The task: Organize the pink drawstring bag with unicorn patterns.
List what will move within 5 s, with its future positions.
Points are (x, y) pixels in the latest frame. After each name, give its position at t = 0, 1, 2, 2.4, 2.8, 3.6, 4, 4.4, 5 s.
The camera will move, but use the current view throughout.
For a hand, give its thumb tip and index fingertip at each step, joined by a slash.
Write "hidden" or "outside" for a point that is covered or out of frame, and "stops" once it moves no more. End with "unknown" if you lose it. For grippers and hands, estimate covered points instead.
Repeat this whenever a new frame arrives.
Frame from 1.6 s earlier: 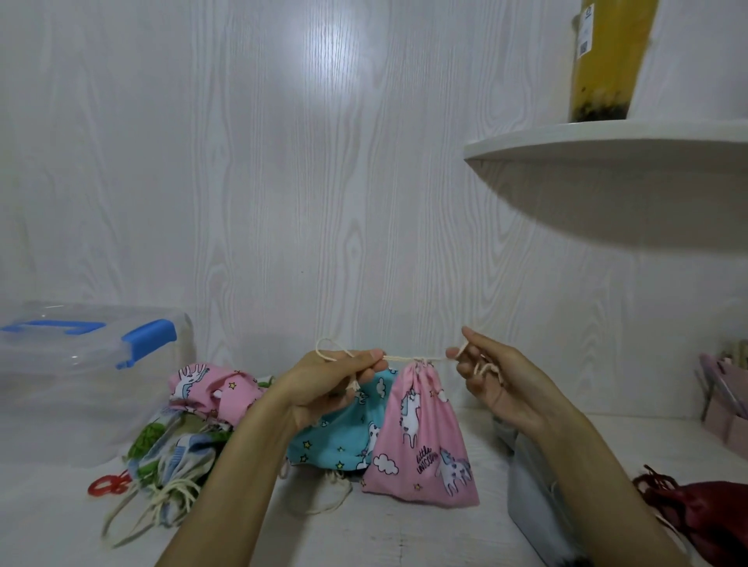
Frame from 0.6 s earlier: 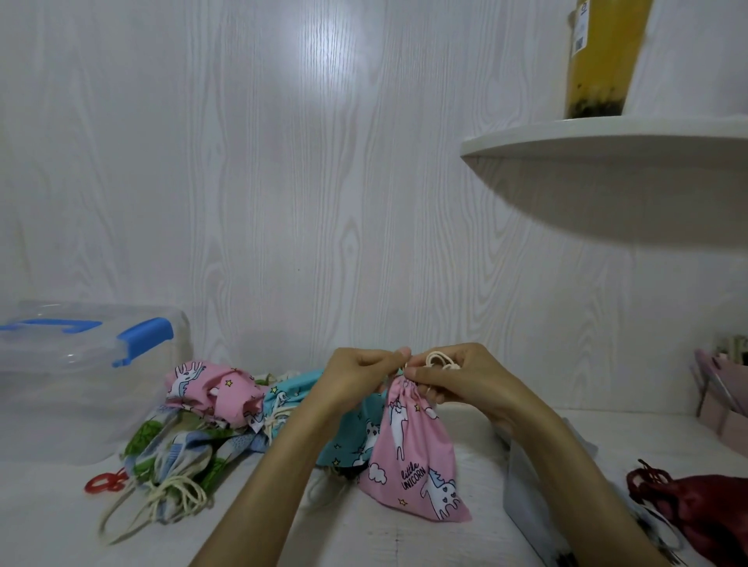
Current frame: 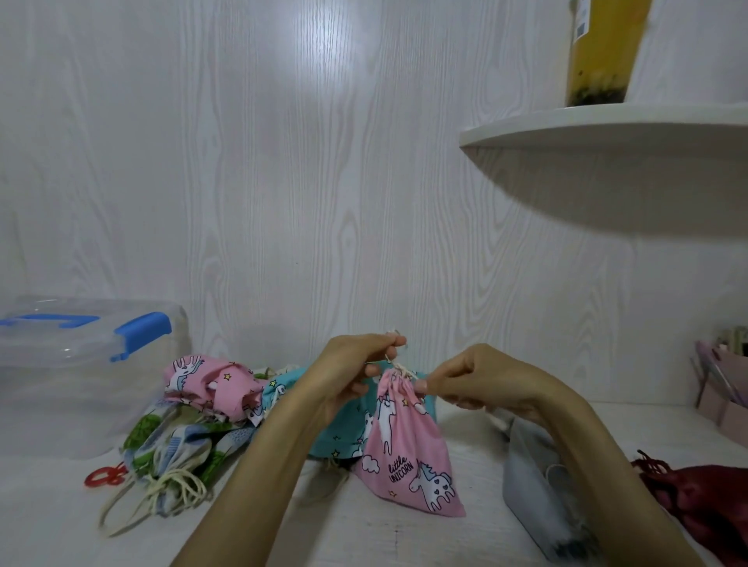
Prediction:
pink unicorn drawstring bag: (408, 454) (414, 460) (406, 445) (405, 447) (412, 456) (401, 458) (405, 455) (416, 426) (411, 451)
left hand: (394, 338)/(406, 345) (439, 366)/(430, 392) (409, 350)/(417, 353) (413, 360)/(416, 355) (418, 369)/(416, 365) (404, 352)/(402, 347) (412, 352)/(405, 349) (389, 334)/(387, 338) (382, 360)/(380, 372)
right hand: (411, 389)/(413, 399) (422, 335)/(412, 327) (437, 336)/(433, 351) (439, 350)/(426, 344) (417, 361)/(403, 357) (404, 357)/(403, 357) (409, 356)/(401, 361) (426, 329)/(423, 331) (414, 358)/(410, 359)

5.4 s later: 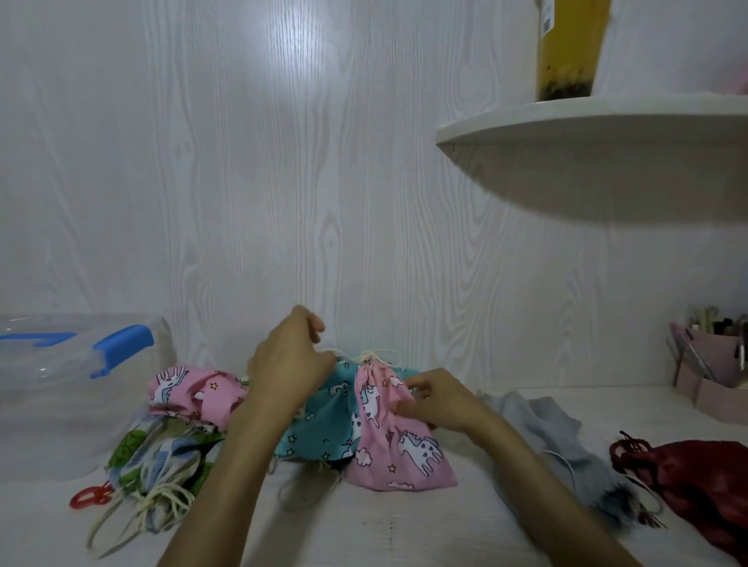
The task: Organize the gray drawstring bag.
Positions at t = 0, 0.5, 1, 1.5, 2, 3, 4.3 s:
pink unicorn drawstring bag: (394, 435) (429, 433) (472, 462) stops
gray drawstring bag: (559, 454) (560, 480) (552, 457) (557, 467) (569, 481) (563, 480) (513, 418)
left hand: (332, 346)/(325, 326) (394, 400)/(394, 373) (578, 507)/(563, 481) (478, 435)/(444, 469) (388, 485)/(376, 502) (546, 523)/(555, 562) (426, 318)/(442, 311)
right hand: (390, 406)/(388, 398) (503, 408)/(487, 395) (601, 494)/(636, 495) (618, 455)/(663, 491) (726, 507)/outside (609, 513)/outside (518, 313)/(513, 336)

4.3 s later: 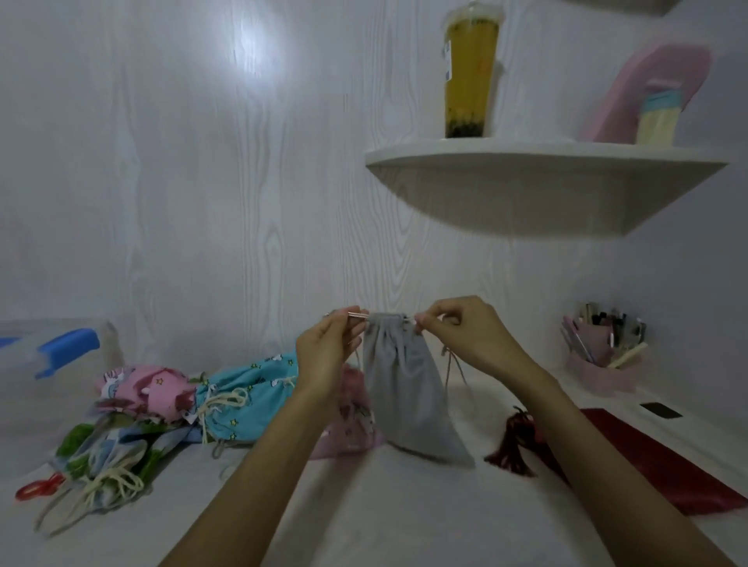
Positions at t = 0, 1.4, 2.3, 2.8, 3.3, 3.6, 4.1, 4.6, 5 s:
gray drawstring bag: (408, 392) (354, 449) (356, 432) (356, 427) (353, 427) (354, 428) (352, 426) (354, 414) (353, 417)
left hand: (348, 317)/(362, 311) (381, 381)/(377, 405) (342, 334)/(343, 359) (336, 334)/(345, 344) (331, 353)/(334, 341) (316, 339)/(314, 327) (322, 329)/(324, 319) (299, 304)/(296, 351) (286, 316)/(281, 336)
right hand: (416, 310)/(414, 329) (347, 311)/(369, 345) (350, 339)/(347, 355) (346, 342)/(347, 351) (334, 354)/(322, 351) (327, 359)/(318, 358) (336, 332)/(328, 341) (387, 284)/(391, 307) (369, 307)/(376, 321)

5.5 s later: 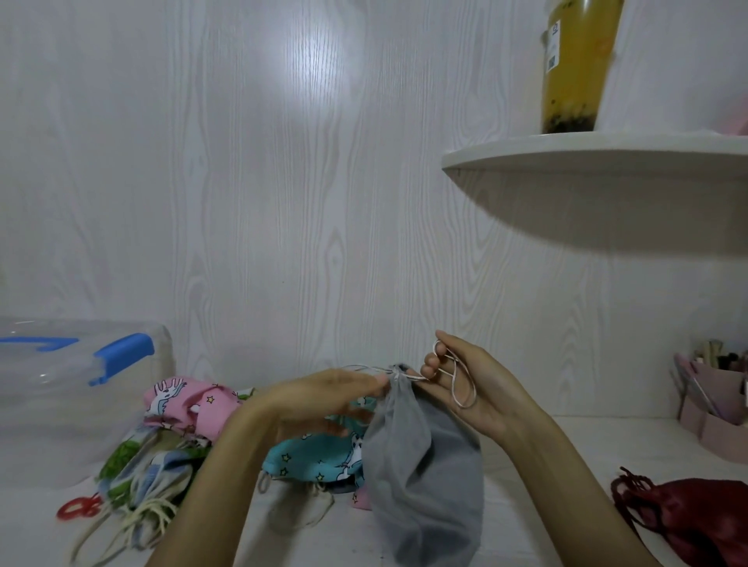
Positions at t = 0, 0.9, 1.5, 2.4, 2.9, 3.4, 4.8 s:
gray drawstring bag: (423, 474) (420, 475) (423, 500) (425, 484) (423, 479) stops
left hand: (389, 367)/(402, 385) (371, 332)/(385, 345) (438, 398)/(456, 414) (408, 349)/(428, 368) (406, 359)/(416, 368) (404, 371)/(407, 370) (401, 341)/(404, 340)
right hand: (431, 332)/(437, 350) (431, 341)/(441, 360) (446, 328)/(477, 371) (411, 379)/(418, 396) (444, 342)/(433, 354) (431, 349)/(418, 371) (408, 358)/(401, 362)

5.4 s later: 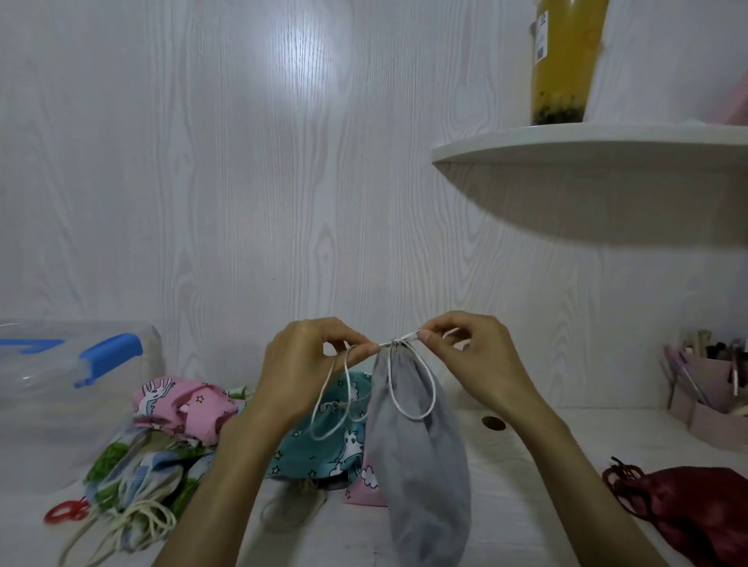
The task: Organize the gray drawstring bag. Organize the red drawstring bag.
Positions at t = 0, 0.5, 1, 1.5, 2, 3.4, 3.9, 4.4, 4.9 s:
gray drawstring bag: (418, 462) (419, 462) (420, 477) (412, 479) (436, 495) (417, 450) stops
red satin drawstring bag with tassel: (692, 510) (692, 510) (692, 510) (692, 510) (692, 510) (592, 558) outside (620, 552) (612, 542)
left hand: (379, 346)/(375, 346) (382, 349)/(377, 355) (340, 389)/(362, 366) (389, 458)/(393, 405) (459, 430)/(454, 386) (465, 542)/(454, 513) (489, 485)/(491, 494) (424, 489)/(410, 501) (445, 452)/(448, 428)
right hand: (419, 328)/(417, 332) (418, 340)/(426, 355) (428, 402)/(410, 380) (411, 515)/(409, 436) (543, 479)/(535, 459) outside/(643, 527) outside outside outside

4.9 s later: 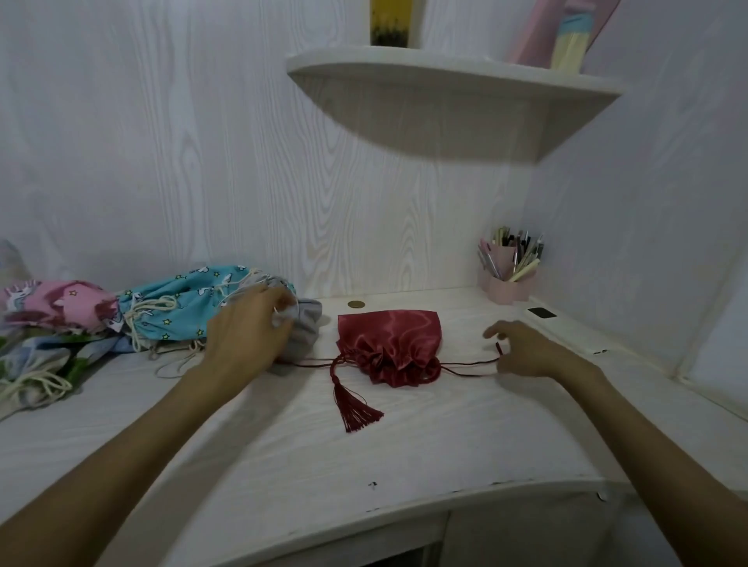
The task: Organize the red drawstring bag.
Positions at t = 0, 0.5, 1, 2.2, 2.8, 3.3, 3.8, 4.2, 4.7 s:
red satin drawstring bag with tassel: (390, 345) (390, 344) (388, 337) (384, 339) (343, 346) (329, 358) (350, 368) (363, 365) (344, 320)
left hand: (287, 307)/(292, 293) (328, 358)/(320, 362) (279, 343)/(274, 353) (338, 341)/(343, 350) (304, 332)/(320, 338) (323, 299)/(334, 307) (346, 340)/(343, 358) (361, 337)/(347, 364) (316, 274)/(331, 287)
right hand: (496, 365)/(483, 334) (444, 368)/(450, 374) (460, 359)/(467, 375) (399, 349)/(409, 362) (357, 358)/(361, 382) (342, 365)/(348, 378) (361, 322)/(392, 336) (312, 272)/(342, 285) (334, 255)/(316, 251)

